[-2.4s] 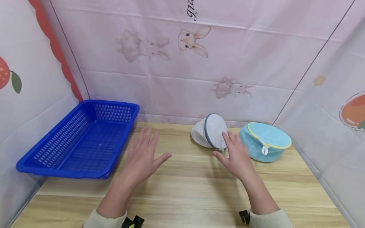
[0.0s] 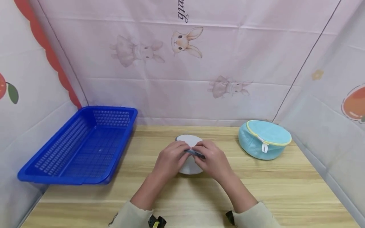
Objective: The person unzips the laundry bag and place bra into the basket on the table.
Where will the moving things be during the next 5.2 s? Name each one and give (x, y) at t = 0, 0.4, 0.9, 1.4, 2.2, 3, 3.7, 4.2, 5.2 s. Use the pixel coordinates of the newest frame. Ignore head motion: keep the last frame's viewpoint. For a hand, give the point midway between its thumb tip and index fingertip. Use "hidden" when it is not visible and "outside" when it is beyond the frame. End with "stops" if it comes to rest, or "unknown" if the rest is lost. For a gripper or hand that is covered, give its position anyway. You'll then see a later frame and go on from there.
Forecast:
white mesh laundry bag: (190, 155) (187, 157) (185, 159) (184, 161) (185, 163) (188, 157) stops
left hand: (188, 151) (180, 150) (173, 148) (189, 153) (190, 156) (180, 149) (190, 155) (183, 151) (190, 154)
right hand: (191, 152) (194, 153) (196, 151) (192, 153) (192, 153) (202, 148) (195, 153) (199, 150) (195, 153)

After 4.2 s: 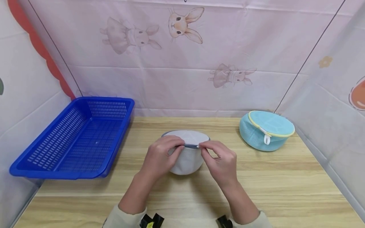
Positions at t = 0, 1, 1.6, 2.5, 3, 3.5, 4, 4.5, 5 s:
left hand: (182, 146) (189, 149) (187, 148) (190, 150) (187, 149) (183, 148) (189, 151) (186, 151) (182, 147)
right hand: (199, 145) (195, 148) (196, 147) (190, 148) (194, 146) (195, 146) (190, 149) (196, 149) (198, 148)

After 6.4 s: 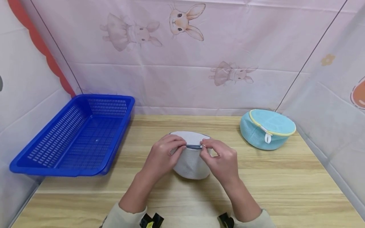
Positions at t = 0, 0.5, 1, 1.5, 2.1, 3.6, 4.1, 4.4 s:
left hand: (184, 145) (192, 150) (187, 148) (183, 144) (192, 151) (191, 150) (184, 145) (185, 145)

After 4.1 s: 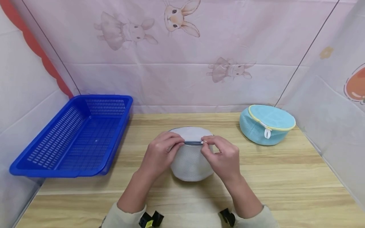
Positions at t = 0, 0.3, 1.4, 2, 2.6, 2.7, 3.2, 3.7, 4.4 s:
left hand: (182, 143) (183, 143) (185, 146) (187, 147) (186, 146) (184, 145) (185, 145) (190, 148) (182, 144)
right hand: (202, 143) (201, 143) (201, 143) (199, 145) (199, 145) (201, 144) (200, 144) (196, 148) (203, 142)

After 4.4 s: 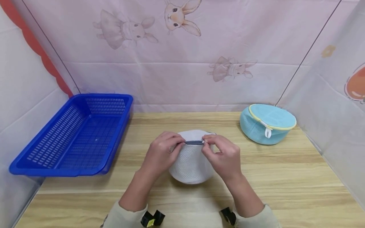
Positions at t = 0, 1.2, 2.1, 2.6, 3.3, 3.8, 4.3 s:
yellow and black bra: hidden hidden hidden (179, 152) (179, 152) (191, 167) (195, 168)
left hand: (183, 143) (188, 146) (187, 149) (188, 146) (189, 162) (188, 167) (189, 174)
right hand: (204, 142) (201, 141) (197, 142) (201, 135) (200, 139) (198, 143) (198, 144)

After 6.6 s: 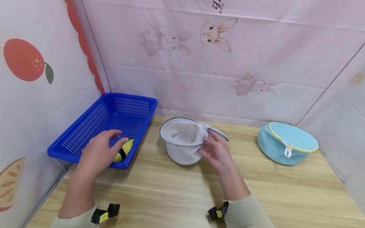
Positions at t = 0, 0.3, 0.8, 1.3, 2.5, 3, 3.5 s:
white mesh laundry bag: (185, 141) (175, 127) (168, 128) (171, 128) stops
teal laundry bag with yellow zipper: (287, 144) (287, 144) (287, 144) (287, 144) (287, 142) (267, 145) (239, 145)
left hand: (123, 135) (126, 143) (131, 142) (167, 149) (212, 140) (207, 135) (221, 140)
right hand: (202, 133) (187, 126) (174, 138) (240, 129) (285, 139) (261, 139) (233, 141)

